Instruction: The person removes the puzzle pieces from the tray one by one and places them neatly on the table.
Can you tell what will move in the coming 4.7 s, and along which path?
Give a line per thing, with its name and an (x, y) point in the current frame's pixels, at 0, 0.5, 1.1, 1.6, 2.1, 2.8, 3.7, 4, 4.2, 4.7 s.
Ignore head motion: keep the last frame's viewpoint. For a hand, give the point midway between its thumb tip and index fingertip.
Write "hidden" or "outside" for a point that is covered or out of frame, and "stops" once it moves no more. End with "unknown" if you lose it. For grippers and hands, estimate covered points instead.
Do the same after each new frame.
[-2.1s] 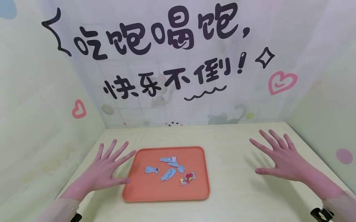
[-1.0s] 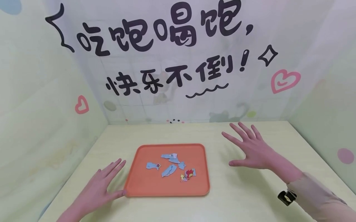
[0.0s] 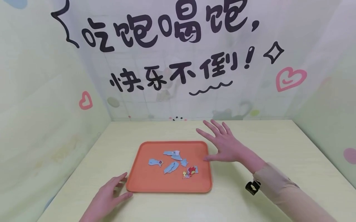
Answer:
long blue puzzle piece with pink end: (172, 153) (172, 153) (172, 153) (172, 153) (172, 153) (181, 144) (210, 134) (214, 136) (216, 138) (216, 140)

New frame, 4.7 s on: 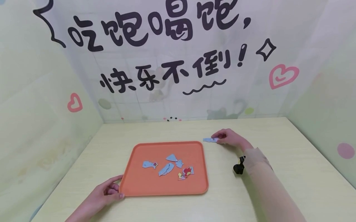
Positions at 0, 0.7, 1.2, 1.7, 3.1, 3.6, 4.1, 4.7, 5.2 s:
small red puzzle piece: (187, 170) (187, 170) (187, 170) (187, 170) (187, 170) (187, 167) (191, 159) (202, 145) (215, 133)
right hand: (208, 140) (209, 140) (209, 140) (200, 137) (178, 172) (179, 170) (183, 159) (192, 146) (205, 133)

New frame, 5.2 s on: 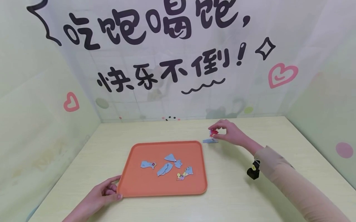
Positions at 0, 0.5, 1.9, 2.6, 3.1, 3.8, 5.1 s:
small red puzzle piece: (214, 133) (222, 131) (226, 139) stops
right hand: (204, 133) (214, 130) (218, 139) (219, 139) (218, 139) (218, 139) (183, 160)

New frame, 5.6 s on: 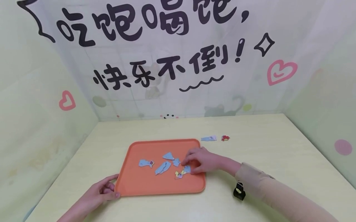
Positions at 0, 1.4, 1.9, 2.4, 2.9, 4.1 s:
blue and yellow puzzle piece: (183, 172) (197, 149) (218, 135) (237, 130) (242, 133) (240, 137)
right hand: (180, 169) (195, 148) (216, 135) (234, 129) (240, 132) (238, 137)

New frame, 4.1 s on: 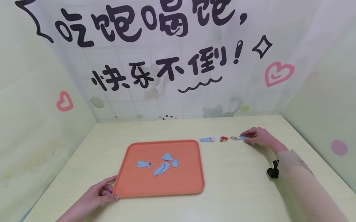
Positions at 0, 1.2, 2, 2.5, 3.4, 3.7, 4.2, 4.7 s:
right hand: (236, 138) (208, 126) (172, 129) (161, 141) (161, 158) stops

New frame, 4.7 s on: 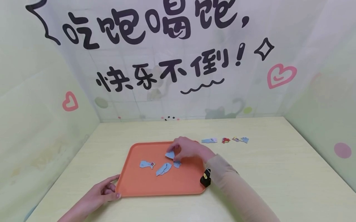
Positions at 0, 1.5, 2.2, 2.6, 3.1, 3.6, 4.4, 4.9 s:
triangular blue puzzle piece: (170, 155) (235, 123) (251, 128) (256, 133) (258, 139) stops
right hand: (164, 157) (229, 123) (245, 127) (249, 133) (250, 139) (251, 139) (247, 134) (220, 125)

